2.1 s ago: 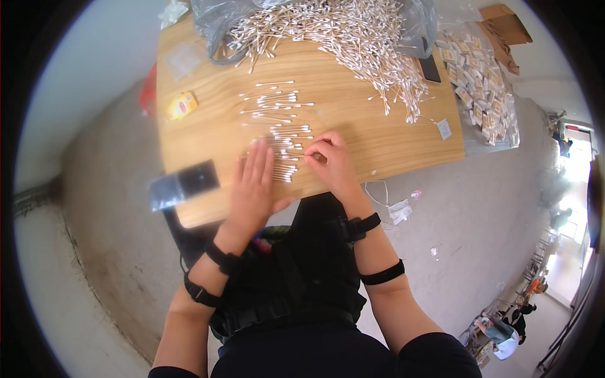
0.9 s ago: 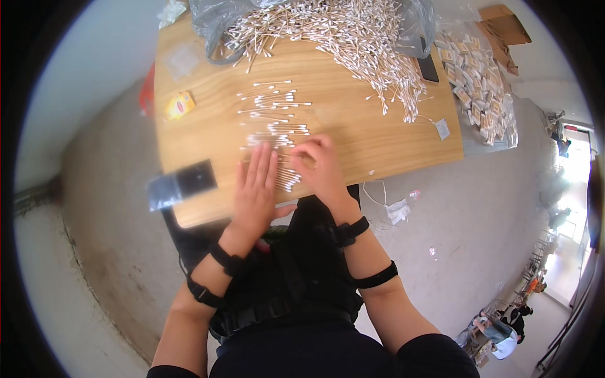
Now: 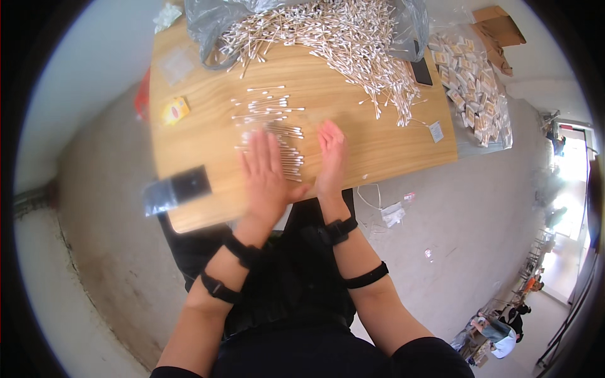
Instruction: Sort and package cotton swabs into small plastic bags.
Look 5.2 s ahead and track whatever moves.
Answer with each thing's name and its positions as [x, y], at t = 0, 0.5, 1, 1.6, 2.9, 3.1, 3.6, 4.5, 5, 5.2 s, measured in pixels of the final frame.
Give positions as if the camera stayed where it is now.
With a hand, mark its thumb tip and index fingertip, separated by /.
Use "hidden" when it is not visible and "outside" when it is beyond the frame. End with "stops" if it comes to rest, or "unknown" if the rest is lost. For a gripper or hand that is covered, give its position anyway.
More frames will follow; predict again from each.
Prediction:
single cotton swab: hidden hidden hidden hidden hidden hidden hidden [266, 100] [278, 94] [309, 76]
left hand: [306, 186]/[267, 135] [295, 187]/[258, 134] [292, 198]/[257, 145] [296, 196]/[272, 137] [285, 194]/[249, 140] [283, 183]/[237, 128] [280, 168]/[239, 110] [292, 163]/[259, 109] [293, 162]/[258, 108] [289, 161]/[251, 106]
right hand: [336, 135]/[325, 122] [333, 124]/[315, 107] [313, 137]/[308, 116] [318, 135]/[308, 114] [312, 133]/[305, 116] [297, 116]/[291, 103] [313, 103]/[314, 92] [279, 99]/[278, 95] [295, 92]/[296, 92] [320, 89]/[319, 85]

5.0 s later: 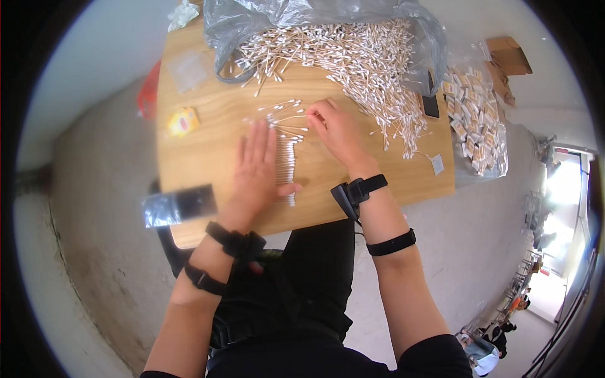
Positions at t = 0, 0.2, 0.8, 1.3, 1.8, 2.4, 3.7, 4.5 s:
single cotton swab: [291, 116] [324, 102] hidden hidden hidden hidden hidden hidden
right hand: [308, 117]/[310, 116] [333, 117]/[333, 112] [293, 129]/[293, 123] [278, 110]/[278, 102] [306, 112]/[304, 109] [304, 104]/[289, 96] [303, 103]/[289, 96] [320, 108]/[299, 97]

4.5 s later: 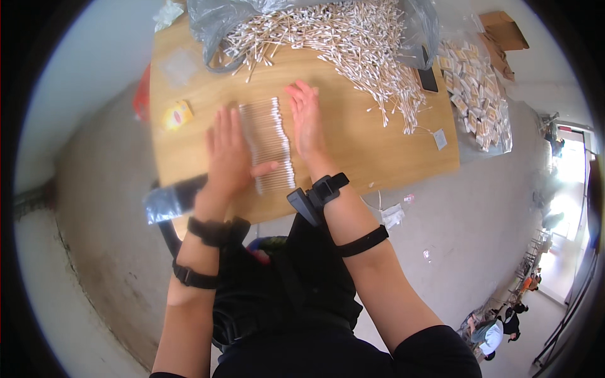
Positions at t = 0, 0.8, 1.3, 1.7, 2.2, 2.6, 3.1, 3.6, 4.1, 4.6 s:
row of cotton swabs: [268, 145] [272, 144] [273, 142] [269, 142] [272, 143] [271, 140] [271, 141] [271, 139] [272, 125] [272, 125]
small batch of cotton swabs: hidden hidden hidden hidden hidden hidden [277, 172] [279, 171] [281, 173] [246, 186]
left hand: [279, 166]/[236, 110] [287, 168]/[239, 113] [301, 195]/[272, 133] [288, 199]/[255, 141] [295, 217]/[267, 158] [297, 211]/[268, 156] [296, 209]/[268, 155] unknown
right hand: [317, 88]/[296, 80] [310, 96]/[294, 85] [329, 124]/[310, 108] [297, 136]/[289, 118] [316, 148]/[301, 129] [292, 157]/[289, 152] [291, 160]/[289, 156] [290, 158]/[289, 153] [294, 158]/[292, 145] [249, 175]/[252, 153]

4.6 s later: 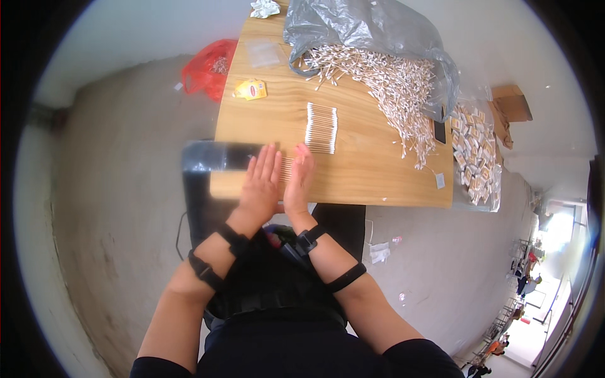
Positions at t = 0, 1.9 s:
small batch of cotton swabs: [285, 170] [241, 158]
left hand: [284, 203]/[276, 152] [227, 162]/[218, 160]
right hand: [296, 158]/[300, 144] [257, 138]/[255, 120]

